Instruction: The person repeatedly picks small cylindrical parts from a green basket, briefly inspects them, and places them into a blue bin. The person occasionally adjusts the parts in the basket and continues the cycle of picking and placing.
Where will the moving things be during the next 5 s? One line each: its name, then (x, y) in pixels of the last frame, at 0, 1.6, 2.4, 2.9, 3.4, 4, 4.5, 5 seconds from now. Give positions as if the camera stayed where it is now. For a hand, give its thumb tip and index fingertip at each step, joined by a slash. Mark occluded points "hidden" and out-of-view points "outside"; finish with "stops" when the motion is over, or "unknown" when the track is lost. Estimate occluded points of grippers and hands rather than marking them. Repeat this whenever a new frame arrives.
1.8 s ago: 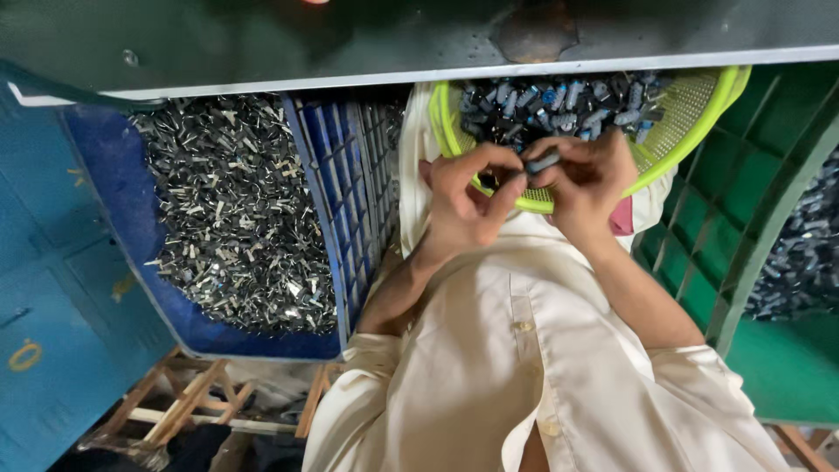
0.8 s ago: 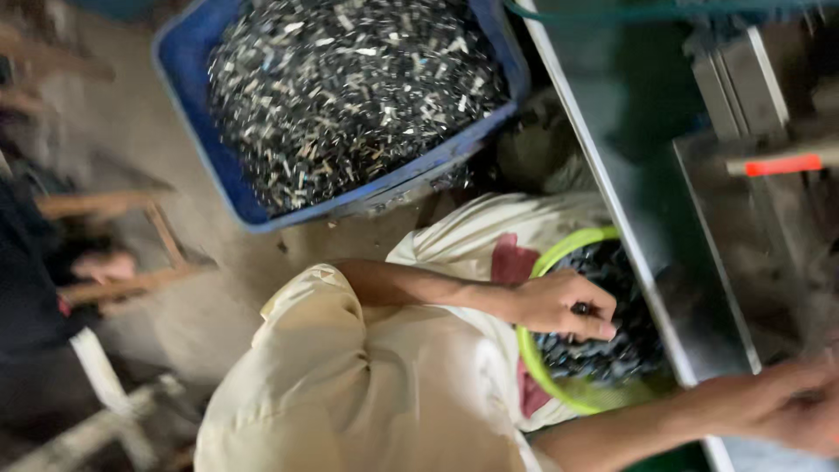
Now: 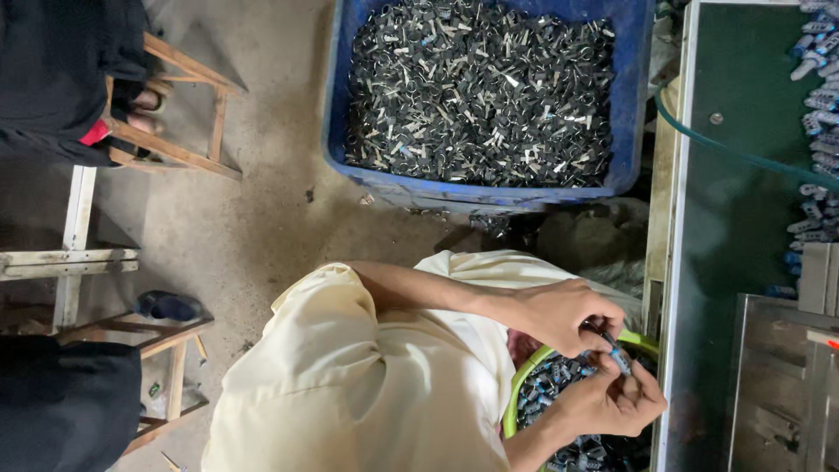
small blue-grey cylindrical part: hidden hidden hidden hidden hidden (579, 383) (562, 373) (791, 453)
left hand: (600, 350)/(608, 340) (539, 350)/(541, 347) (565, 379)/(582, 374) (543, 369)/(550, 365) (541, 361)/(545, 363) (573, 369)/(581, 363) (554, 357)/(557, 354) (546, 326)/(566, 304)
right hand: (620, 354)/(635, 363) outside (558, 388)/(575, 395) (563, 386)/(580, 407) (770, 446)/(781, 449) (576, 377)/(599, 382) (553, 371)/(575, 393) (762, 459)/outside

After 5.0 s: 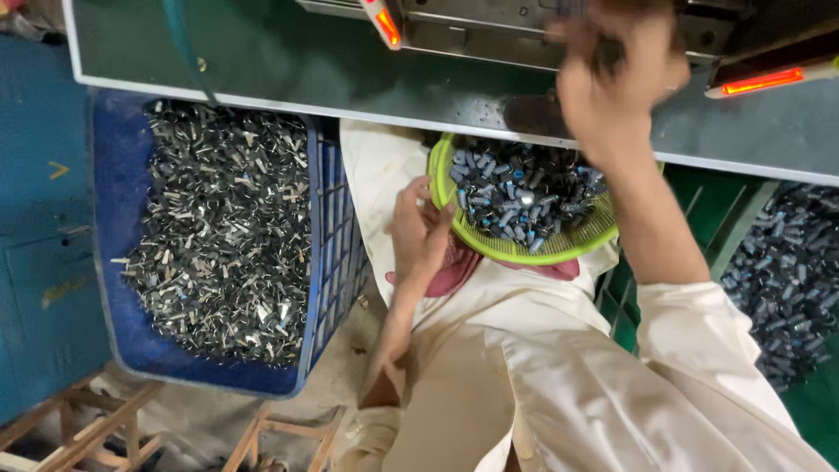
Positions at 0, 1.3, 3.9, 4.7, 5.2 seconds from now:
left hand: (452, 208)/(431, 181) (430, 191)/(425, 180) (463, 205)/(467, 216) (474, 222)/(483, 201) (469, 232)/(472, 207)
right hand: (581, 36)/(593, 31) (557, 214)/(572, 190) (573, 94)/(593, 98) (507, 207)/(529, 195) unknown

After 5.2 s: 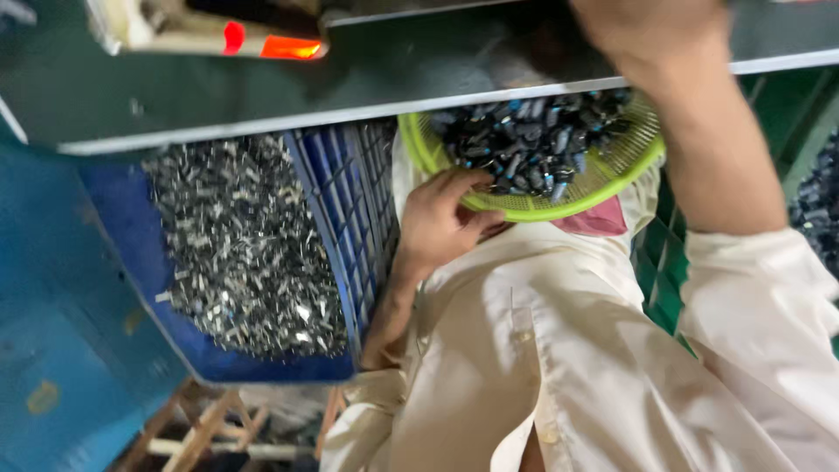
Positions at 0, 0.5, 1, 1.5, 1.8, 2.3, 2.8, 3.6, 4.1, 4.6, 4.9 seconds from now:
small blue-grey cylindrical part: hidden hidden (501, 169) (524, 177) (561, 138) hidden hidden hidden hidden hidden hidden
small blue-grey cylindrical part: hidden hidden hidden hidden hidden hidden (498, 178) (550, 113) hidden hidden hidden
left hand: (482, 202)/(479, 174) (507, 160)/(495, 150) (498, 171)/(485, 170) (504, 184)/(499, 173) (478, 197)/(472, 188) (467, 195)/(478, 199) (490, 190)/(480, 167) (287, 220)/(301, 220) outside outside outside

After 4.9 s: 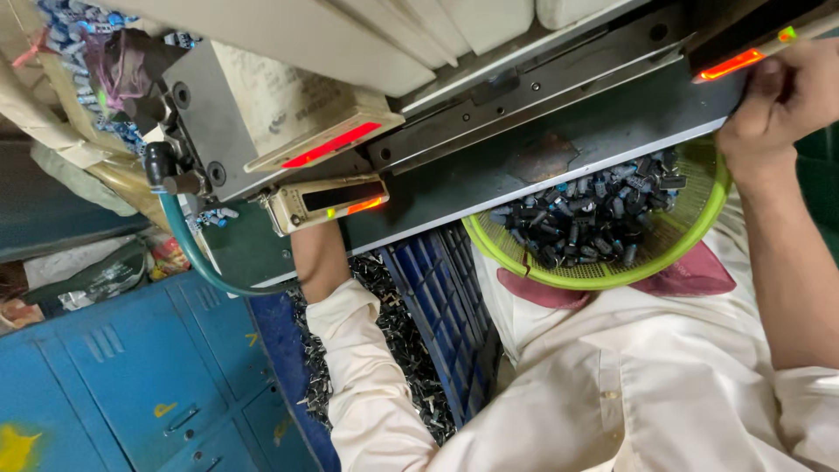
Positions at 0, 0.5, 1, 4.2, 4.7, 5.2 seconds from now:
left hand: (265, 77)/(281, 73) (282, 81)/(295, 75) (295, 60)/(307, 53) unknown
right hand: (779, 25)/(770, 31) (778, 18)/(759, 22) (777, 30)/(763, 33) (681, 320)/(695, 313) (577, 468)/(494, 466) (625, 164)/(637, 148)

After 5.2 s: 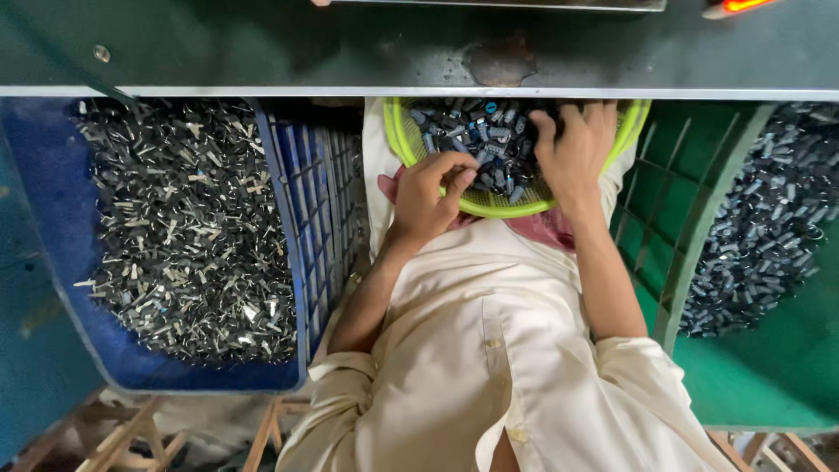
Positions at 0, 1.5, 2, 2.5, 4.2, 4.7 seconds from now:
bunch of small black metal clips: hidden (392, 137) (392, 82) (375, 90) hidden hidden
left hand: (472, 173)/(473, 163) (434, 119)/(430, 110) (411, 74)/(407, 69) (408, 87)/(407, 81) (228, 188)/(261, 128) (455, 132)/(445, 127)
right hand: (538, 116)/(554, 104) (576, 126)/(619, 124) (573, 0)/outside unknown

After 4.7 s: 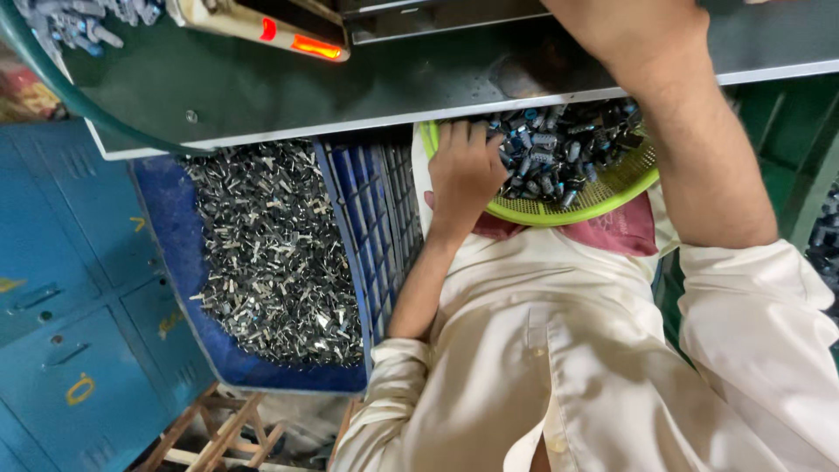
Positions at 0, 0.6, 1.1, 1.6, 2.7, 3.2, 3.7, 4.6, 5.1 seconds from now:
small blue-grey cylindrical part: hidden (510, 143) (559, 157) (584, 148) hidden hidden hidden hidden hidden
small blue-grey cylindrical part: hidden hidden hidden hidden hidden hidden (506, 190) (537, 175) hidden
left hand: (500, 139)/(490, 135) (496, 162)/(496, 144) (544, 166)/(532, 151) (507, 185)/(501, 177) (520, 197)/(524, 201) (486, 196)/(482, 184) (485, 209)/(489, 203) (474, 243)/(474, 228) (501, 191)/(497, 174)

